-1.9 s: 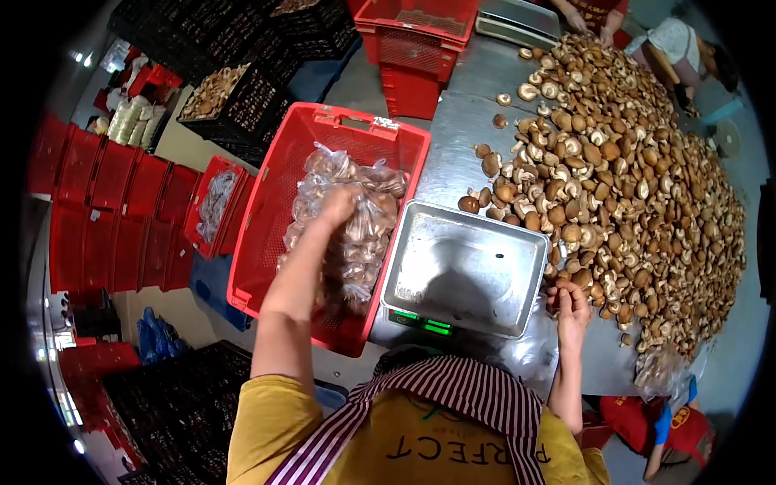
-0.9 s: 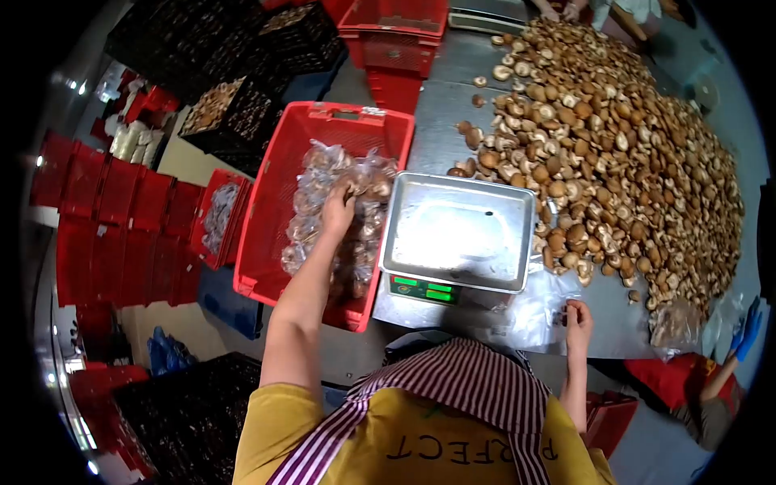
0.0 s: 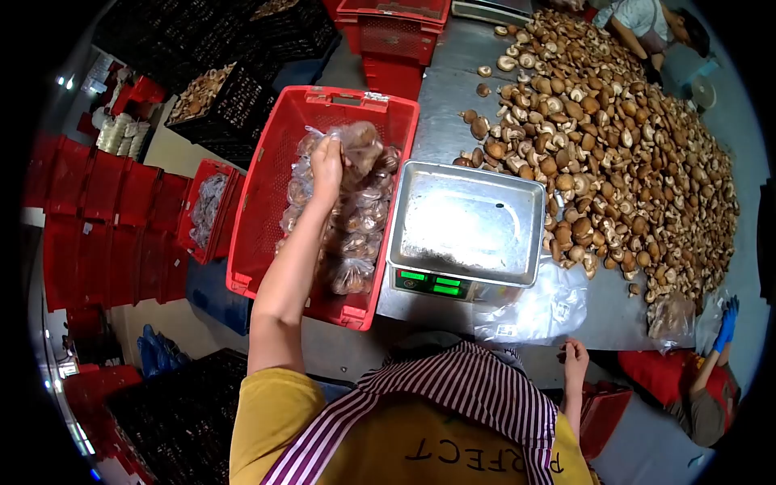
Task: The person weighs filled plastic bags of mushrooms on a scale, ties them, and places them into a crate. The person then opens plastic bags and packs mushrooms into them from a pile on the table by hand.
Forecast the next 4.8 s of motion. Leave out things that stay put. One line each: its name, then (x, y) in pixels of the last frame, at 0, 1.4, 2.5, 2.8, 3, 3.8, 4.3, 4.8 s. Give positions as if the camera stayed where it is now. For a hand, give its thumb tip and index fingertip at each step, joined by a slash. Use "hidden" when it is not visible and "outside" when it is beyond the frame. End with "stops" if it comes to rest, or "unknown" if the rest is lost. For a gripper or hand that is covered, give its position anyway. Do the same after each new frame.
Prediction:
tied clear bag of mushrooms: (356, 148) (450, 243) (370, 174) (381, 165) stops
empty clear plastic bag: hidden hidden hidden (561, 296) (557, 301) (605, 316) (592, 315) (603, 317)
left hand: (333, 137)/(340, 153) (429, 233)/(461, 204) (348, 182)/(355, 159) (369, 161)/(371, 142) (462, 203)/(471, 193) (582, 306)/(581, 294) (579, 311)/(576, 308) (605, 312)/(600, 317)
right hand: (570, 345)/(566, 343) (561, 309)/(556, 308) (565, 306)/(561, 306) (554, 316)/(558, 313) (541, 310)/(548, 310) (637, 323)/(638, 320) (621, 315)/(623, 307) (613, 323)/(611, 318)

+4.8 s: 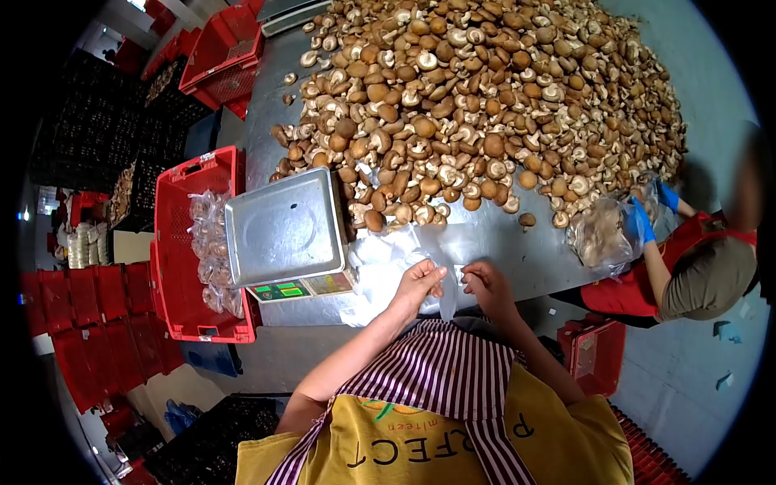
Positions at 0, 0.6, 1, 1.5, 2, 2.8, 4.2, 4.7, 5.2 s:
empty clear plastic bag: (446, 276) (457, 256) (453, 267) (424, 279) (373, 303) (380, 322) (393, 256) (395, 219) (402, 230)
bundle of white plastic bags: (386, 269) (386, 269) (386, 269) (386, 269) (386, 269) (392, 281) (405, 4) outside (344, 13)
loose white plastic bag: hidden hidden hidden hidden hidden hidden (415, 174) (415, 103) (401, 108)
left hand: (445, 270)/(438, 278) (454, 270)/(452, 274) (456, 269)/(458, 280) (405, 310)/(399, 313) (341, 326)/(343, 318) (348, 328)/(350, 327) (352, 289)/(355, 289) (346, 281)/(350, 280) (357, 287)/(362, 285)
right hand: (466, 279)/(465, 273) (461, 276)/(461, 273) (461, 281)/(460, 281) (460, 254)/(462, 249) (413, 279)/(407, 271) (426, 282)/(414, 274) outside outside (397, 64)/(400, 45)

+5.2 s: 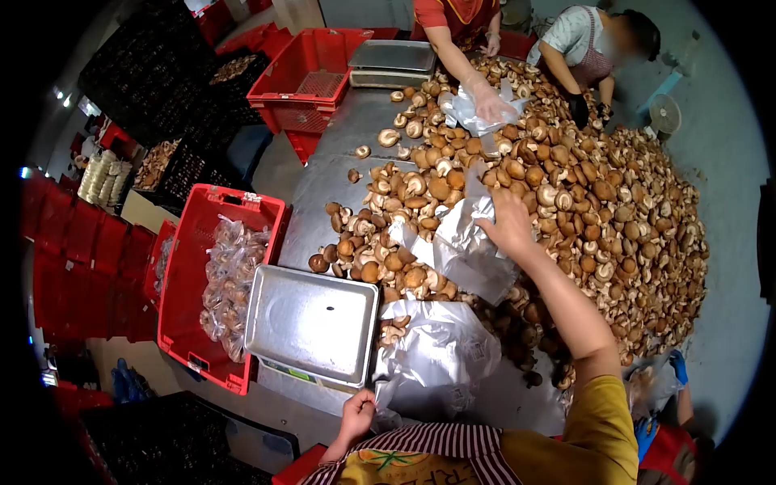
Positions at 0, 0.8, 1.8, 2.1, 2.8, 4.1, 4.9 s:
empty clear plastic bag: (427, 370) (388, 450) (447, 459) outside (510, 415) (512, 448) (516, 426)
loose white plastic bag: (467, 249) (429, 345) (432, 400) stops
left hand: (369, 404)/(375, 404) (354, 434)/(362, 433) (376, 425)/(369, 425) (441, 423)/(439, 422) (480, 413)/(484, 399) (489, 427)/(493, 408) (458, 391)/(465, 387)
right hand: (485, 214)/(495, 191) (464, 346)/(468, 342) (422, 403)/(419, 393) (463, 431)/(453, 418) (506, 393)/(499, 392) (523, 413)/(522, 412) (542, 396)/(547, 379)

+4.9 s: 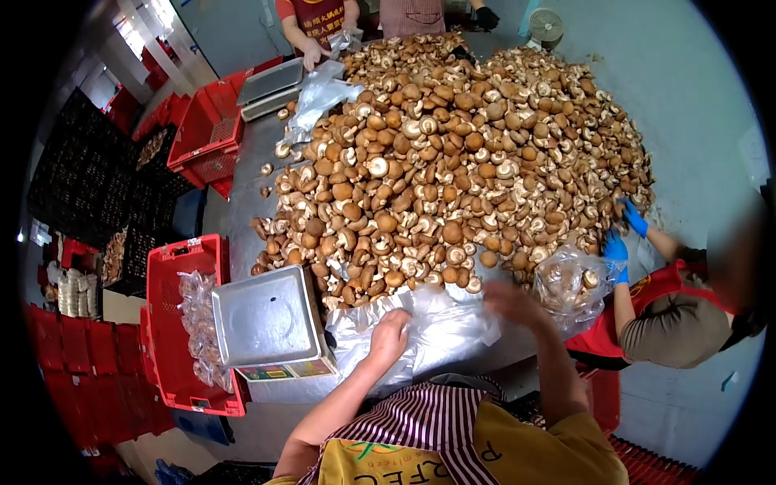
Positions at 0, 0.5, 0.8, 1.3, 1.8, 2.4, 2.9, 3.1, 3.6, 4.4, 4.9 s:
empty clear plastic bag: (444, 327) (418, 337) (439, 335) (428, 347) (435, 349) (439, 338) (457, 316) stops
handful of brown mushrooms: hidden (491, 194) (491, 209) (440, 229) (495, 199) (464, 192) (436, 224) (396, 288) (408, 314) (417, 324) (409, 326)
left hand: (403, 328)/(406, 321) (381, 349)/(386, 340) (411, 338)/(419, 331) (393, 345)/(399, 339) (411, 347)/(416, 342) (417, 350)/(421, 347) (405, 305)/(417, 293) (384, 274)/(412, 274) (393, 296)/(414, 295) (405, 310)/(424, 308) (397, 313)/(414, 307)
right hand: (489, 302)/(488, 285) (497, 186)/(496, 181) (503, 198)/(492, 193) (434, 237)/(438, 230) (495, 204)/(510, 188) (460, 196)/(461, 190) (431, 229)/(433, 226) (402, 288)/(402, 277) (441, 193)/(453, 169) (474, 226)/(474, 209) (472, 187)/(472, 184)

